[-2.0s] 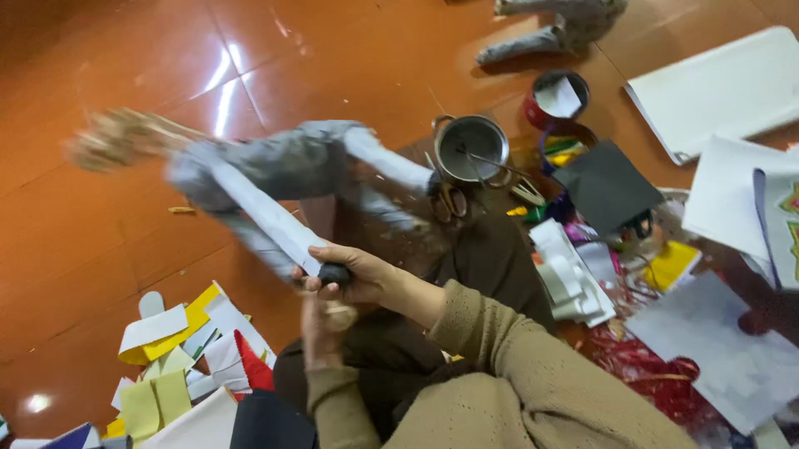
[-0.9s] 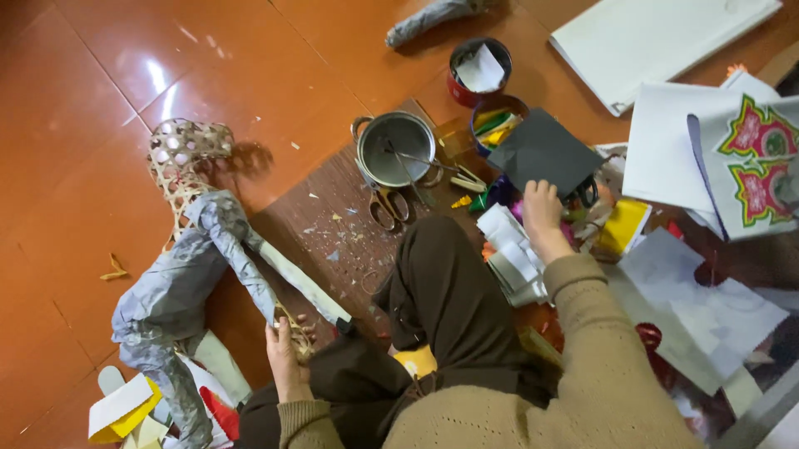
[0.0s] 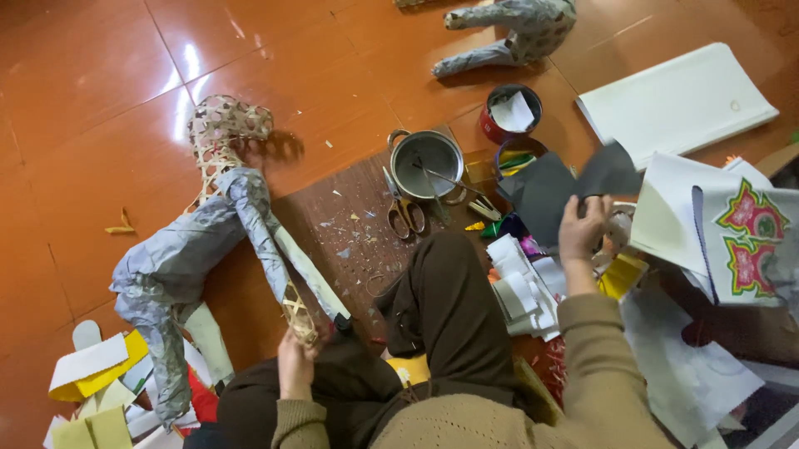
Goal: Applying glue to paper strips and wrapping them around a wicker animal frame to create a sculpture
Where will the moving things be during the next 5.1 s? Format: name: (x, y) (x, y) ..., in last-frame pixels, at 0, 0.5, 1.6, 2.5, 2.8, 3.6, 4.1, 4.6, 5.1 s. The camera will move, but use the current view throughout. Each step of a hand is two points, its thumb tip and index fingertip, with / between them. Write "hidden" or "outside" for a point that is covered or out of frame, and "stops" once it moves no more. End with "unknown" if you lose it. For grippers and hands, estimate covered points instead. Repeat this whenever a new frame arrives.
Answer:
black paper sheet: (568, 190) (379, 332) (287, 350) (293, 334) (307, 342) (332, 332) (318, 333) stops
left hand: (299, 323)/(311, 316) (362, 333)/(355, 327) (288, 337)/(308, 327) (305, 329)/(312, 331) (290, 317)/(295, 316) (311, 308)/(304, 301) (315, 303)/(310, 302) (309, 303)/(308, 300) (301, 304)/(305, 292)
right hand: (574, 200)/(578, 204) (405, 308)/(405, 308) (348, 367)/(314, 350) (288, 318)/(285, 306) (292, 329)/(284, 308) (357, 301)/(347, 299) (312, 318)/(326, 318) (314, 331)/(319, 303) (304, 320)/(307, 315)

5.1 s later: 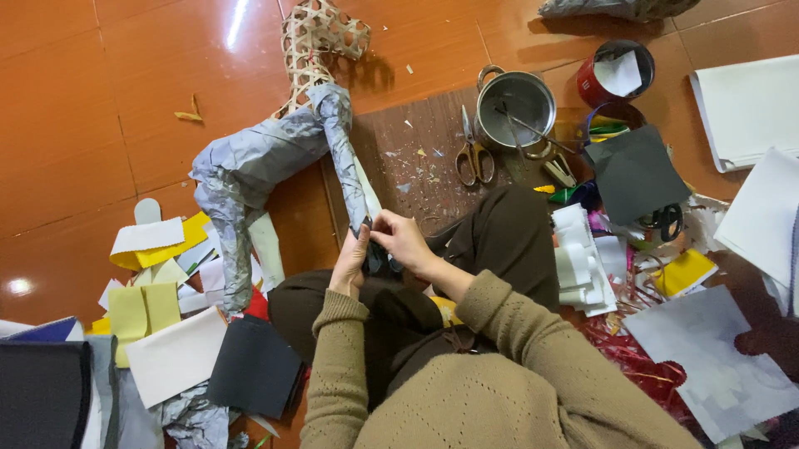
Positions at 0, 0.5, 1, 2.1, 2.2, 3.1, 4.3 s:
folded bundle of white paper strips: (576, 256) (576, 256) (576, 256) (577, 247) (584, 234) (463, 212) (443, 194)
left hand: (364, 221)/(364, 212) (370, 226)/(364, 226) (364, 219)/(359, 222) (362, 231)/(346, 217) (362, 233)/(326, 213) (479, 237)/(479, 220) (424, 177)/(430, 173)
right hand: (369, 236)/(373, 232) (361, 232)/(359, 228) (444, 227)/(447, 226) (595, 234)/(605, 231) (608, 224)/(616, 217) (474, 195)/(480, 192) (482, 184)/(476, 169)

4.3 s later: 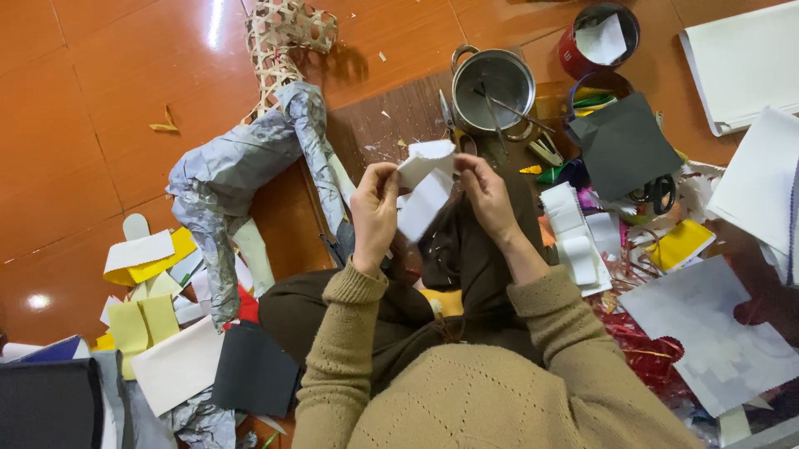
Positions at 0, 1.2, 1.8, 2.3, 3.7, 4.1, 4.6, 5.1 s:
black paper sheet: (343, 243) (343, 243) (343, 243) (343, 243) (343, 243) (343, 243) (343, 243) (329, 253)
folded bundle of white paper strips: (424, 185) (408, 178) (405, 178) (430, 187) (426, 187) (424, 162) (407, 125) (421, 122)
long white serrated paper strip: hidden (520, 275) (475, 271) stops
left hand: (395, 173)/(401, 168) (492, 297)/(491, 263) (440, 294)/(437, 271) (414, 210)/(405, 182) (400, 183)/(400, 173) (402, 163)/(403, 156) (425, 314)/(428, 300) (357, 253)/(356, 246)
right hand: (460, 173)/(453, 156) (620, 262)/(630, 263) (418, 193)/(416, 193) (446, 159)/(457, 170) (446, 155)/(445, 161) (428, 168)/(425, 152) (415, 131)/(424, 90) (351, 248)/(356, 236)

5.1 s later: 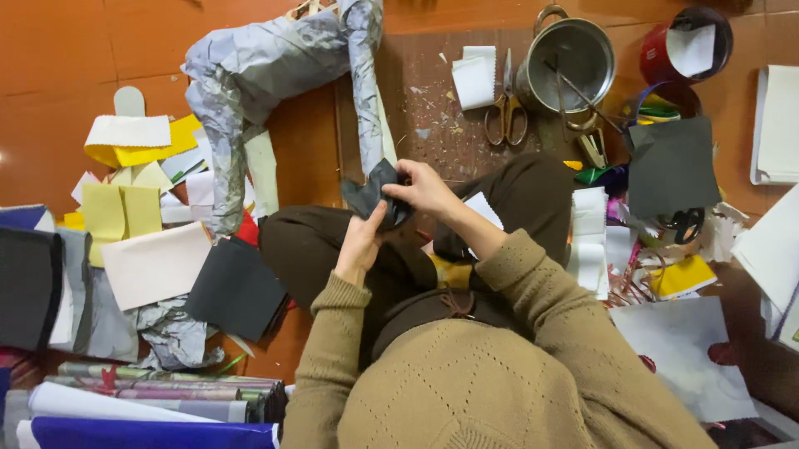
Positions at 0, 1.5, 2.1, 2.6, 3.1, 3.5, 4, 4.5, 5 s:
paper-covered wicker animal frame: (285, 60) (301, 59) (306, 79) (306, 79) (303, 68) (307, 69) (299, 64) (302, 53) (299, 48)
black paper sheet: (378, 197) (418, 213) (415, 230) (419, 240) (415, 216) (420, 210) (417, 202) (417, 195) (409, 184)
long white serrated paper strip: (484, 215) (484, 215) (484, 215) (519, 285) (536, 256) (530, 258) (516, 240) (621, 171) (539, 130)
left hand: (385, 203)/(381, 195) (399, 175)/(398, 181) (399, 177)/(401, 183) (394, 184)/(407, 189) (395, 184)/(401, 188) (396, 192)/(400, 193) (395, 192)/(400, 191) (398, 198)/(406, 192) (392, 191)/(401, 195)
right hand: (382, 196)/(389, 185) (402, 195)/(400, 191) (442, 219)/(440, 205) (506, 256)/(508, 258) (539, 234)/(536, 225) (508, 255)/(514, 235) (490, 215)/(495, 220) (654, 99)/(651, 113) (533, 79)/(532, 71)

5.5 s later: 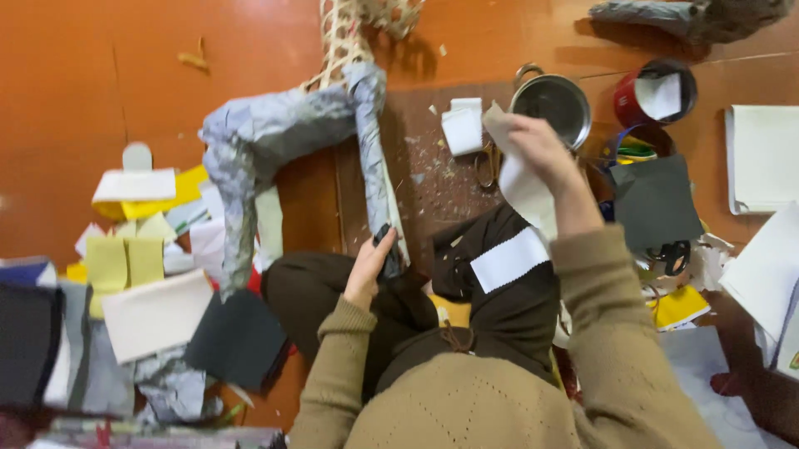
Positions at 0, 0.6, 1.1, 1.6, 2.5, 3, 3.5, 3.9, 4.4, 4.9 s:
paper-covered wicker animal frame: (297, 122) (283, 128) (285, 138) (286, 134) (287, 130) (296, 129) (285, 138) (277, 135) (277, 141) (265, 147)
black paper sheet: (390, 254) (387, 242) (385, 230) (388, 270) hidden hidden (393, 279) (391, 278) (389, 278) hidden
long white serrated paper strip: (524, 185) (457, 259) (449, 257) (457, 240) (506, 211) (463, 208) (415, 212) (333, 156) (400, 213) (385, 194)
left hand: (393, 231)/(397, 239) (364, 242)/(366, 240) (368, 246)/(367, 249) (368, 247)/(360, 243) (401, 259)/(378, 235) (415, 258)/(382, 226) (368, 259)/(328, 241) (401, 163)/(397, 137) (390, 241)/(373, 236) (386, 254)/(361, 232)
right hand: (507, 143)/(495, 135) (372, 274)/(362, 242) (400, 278)/(411, 295) (396, 240)/(408, 260) (554, 211)/(547, 228) (363, 230)/(378, 246) (364, 234)/(369, 241) (387, 243)/(381, 238) (392, 225)/(393, 231) (340, 234)/(350, 235)

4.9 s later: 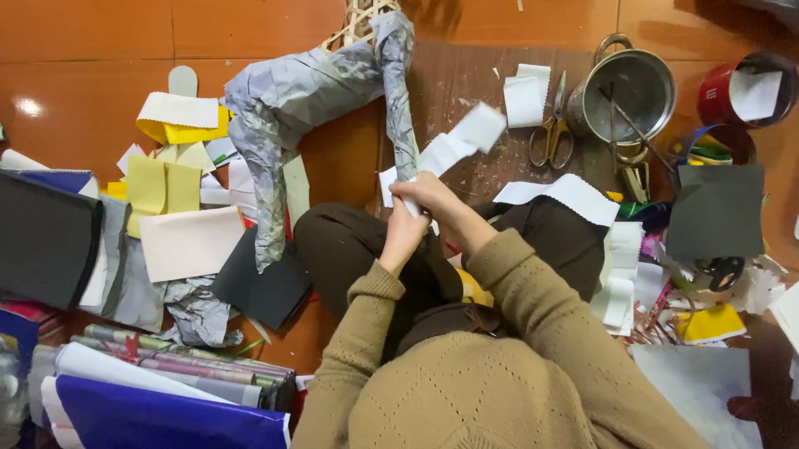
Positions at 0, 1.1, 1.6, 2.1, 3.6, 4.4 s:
paper-covered wicker animal frame: (325, 85) (313, 90) (313, 95) (310, 99) (311, 94) (320, 96)
long white serrated paper strip: (439, 155) (430, 167) (436, 155) (396, 200) (397, 192) (405, 162)
left hand: (429, 217)/(406, 190) (416, 191)/(397, 172) (421, 192)/(397, 173) (419, 206)/(369, 176) (419, 174)/(375, 150) (411, 135)/(400, 131)
right hand: (388, 189)/(396, 192) (434, 164)/(441, 167) (428, 196)/(421, 182) (382, 178)/(388, 173) (378, 150)/(387, 143) (422, 127)/(426, 137)

